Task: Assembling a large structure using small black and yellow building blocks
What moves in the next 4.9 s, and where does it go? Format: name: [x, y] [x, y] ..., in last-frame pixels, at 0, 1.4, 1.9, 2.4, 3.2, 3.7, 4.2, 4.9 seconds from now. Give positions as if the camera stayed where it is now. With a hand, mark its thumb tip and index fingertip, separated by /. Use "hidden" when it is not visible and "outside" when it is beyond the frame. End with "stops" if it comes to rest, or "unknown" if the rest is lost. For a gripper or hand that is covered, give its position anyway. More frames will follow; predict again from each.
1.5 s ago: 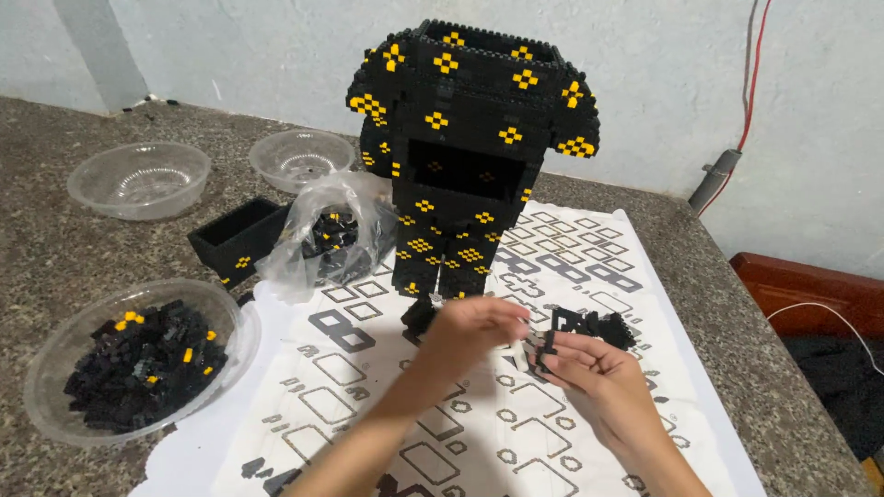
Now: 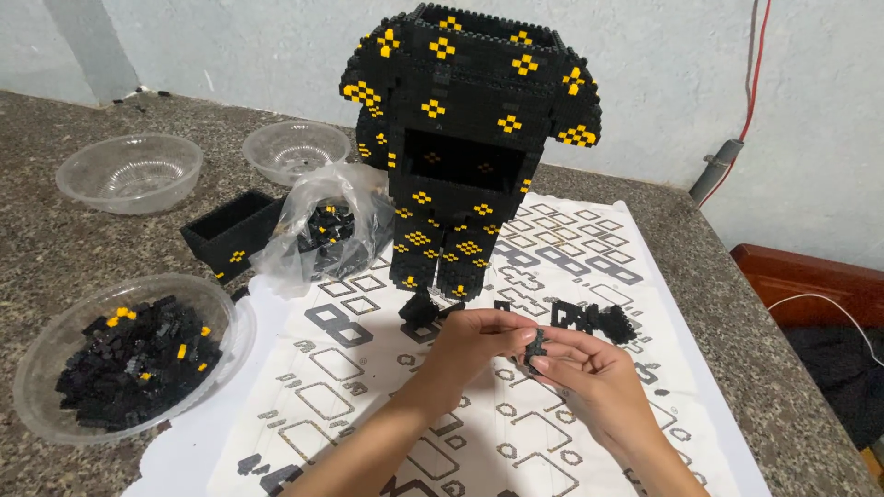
small white plastic hammer: hidden [519, 344] [539, 322] [549, 328] [527, 335] hidden hidden [454, 352]
left hand: [532, 336]/[535, 331] [516, 366]/[506, 342] [527, 319]/[532, 321] [534, 327]/[521, 360] [515, 336]/[516, 333] unknown
right hand: [538, 364]/[535, 332] [560, 355]/[555, 336] [552, 371]/[545, 348] [549, 368]/[545, 354] [553, 367]/[547, 343] [351, 335]/[335, 319] [164, 354]/[134, 360] [160, 327]/[139, 338]

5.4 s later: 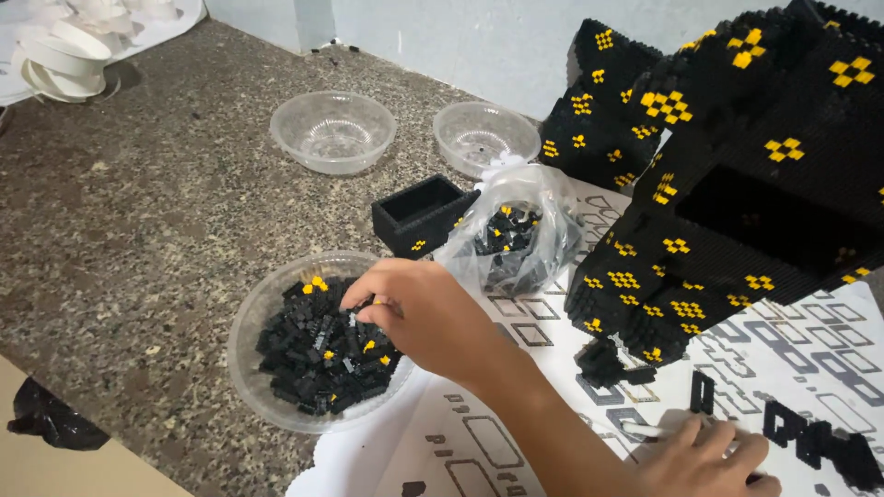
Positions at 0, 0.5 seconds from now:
left hand: [753, 468]/[750, 470] outside/[751, 483]
right hand: [368, 309]/[349, 314] [353, 369]/[328, 336]

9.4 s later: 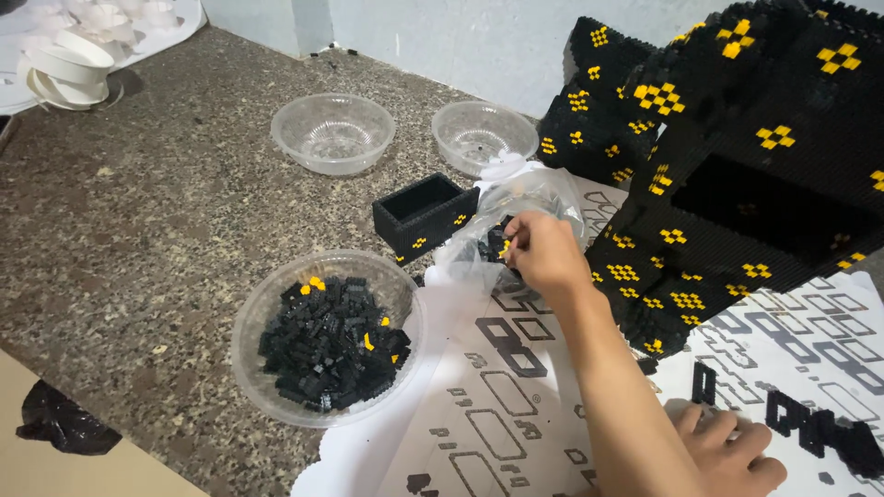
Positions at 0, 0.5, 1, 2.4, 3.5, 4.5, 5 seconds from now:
small white plastic hammer: hidden hidden [749, 487] hidden hidden hidden [751, 458]
small flat black block assembly: hidden hidden outside outside outside [831, 493] outside
tiny black building block: hidden [508, 241] [793, 433] [775, 496] hidden hidden hidden
right hand: [514, 257]/[507, 244] [517, 256]/[515, 240] [811, 473]/[845, 437] outside/[779, 494] outside/[855, 464] outside/[838, 468] outside/[823, 480]

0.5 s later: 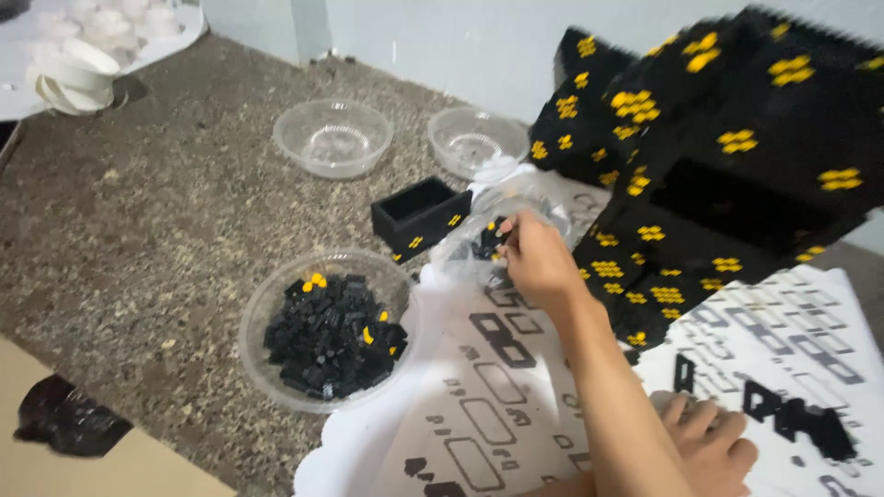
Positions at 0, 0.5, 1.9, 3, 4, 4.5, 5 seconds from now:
small white plastic hammer: hidden [721, 460] hidden hidden hidden [727, 438] [785, 459]
small flat black block assembly: hidden [713, 493] outside [817, 474] [797, 465] [786, 489] [777, 484]
tiny black building block: [500, 237] [761, 410] [745, 469] hidden hidden hidden hidden
left hand: [715, 428]/[710, 437] [742, 408]/[741, 418] [753, 427]/[753, 422] [779, 450]/[772, 441] [710, 434]/[708, 429] [689, 436]/[692, 429] [760, 443]/[724, 464]
right hand: [508, 251]/[506, 236] [776, 445]/[807, 412] outside/[750, 468] [826, 491]/[818, 437] [817, 488]/[804, 443] [804, 489]/[791, 455] [785, 485]/[776, 456]

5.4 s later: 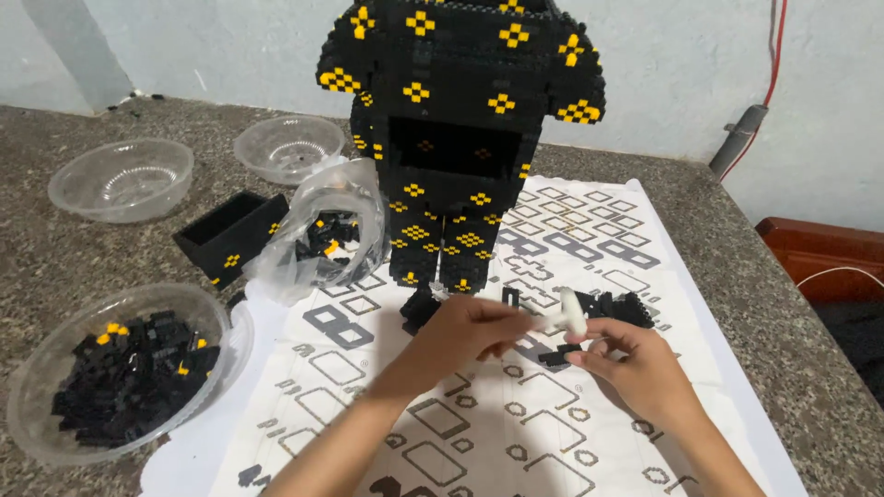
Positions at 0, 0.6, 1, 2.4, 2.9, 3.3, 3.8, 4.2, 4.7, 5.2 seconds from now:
small white plastic hammer: [566, 316] [540, 338] [566, 324] [573, 330] [560, 334] [564, 318] [545, 316] [541, 318] stops
small flat black block assembly: [559, 356] [552, 352] [555, 348] [552, 351] [550, 349] [548, 349] [559, 334] [546, 347] [540, 351] [534, 353]
left hand: [533, 332]/[529, 354] [518, 342]/[496, 375] [524, 328]/[517, 357] [526, 341]/[498, 370] [525, 337]/[504, 364] [520, 335]/[492, 370] [496, 334]/[495, 343] [540, 354]/[542, 338] [539, 352]/[528, 340] [536, 351]/[523, 333]
right hand: [571, 356]/[567, 336] [549, 357]/[549, 320] [543, 369]/[548, 318] [552, 369]/[549, 318] [553, 368]/[552, 320] [549, 371]/[544, 320] [559, 365]/[569, 299] [545, 376]/[548, 323] [540, 386]/[541, 325] [535, 390]/[536, 326]

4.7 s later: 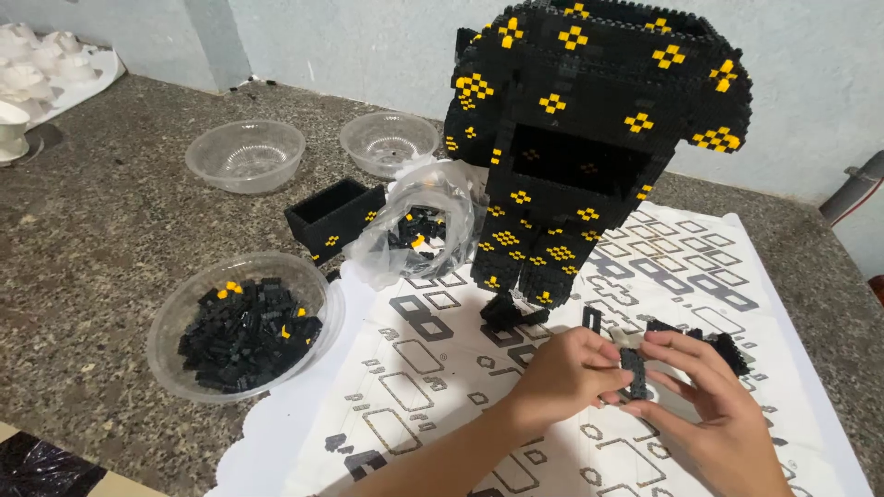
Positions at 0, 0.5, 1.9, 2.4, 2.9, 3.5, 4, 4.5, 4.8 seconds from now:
small flat black block assembly: [633, 374] [628, 375] [616, 367] [615, 362] [600, 352] [608, 358] [604, 356] stops
chunky black block assembly: [725, 352] [725, 352] [725, 352] [725, 352] [748, 351] [731, 351] [731, 357] [756, 369] [756, 372]
left hand: [632, 375]/[616, 361] [630, 373]/[613, 353] [600, 376]/[626, 358] [603, 370]/[624, 349] [609, 373]/[621, 337] [595, 378]/[630, 339] [604, 374]/[621, 335] stops

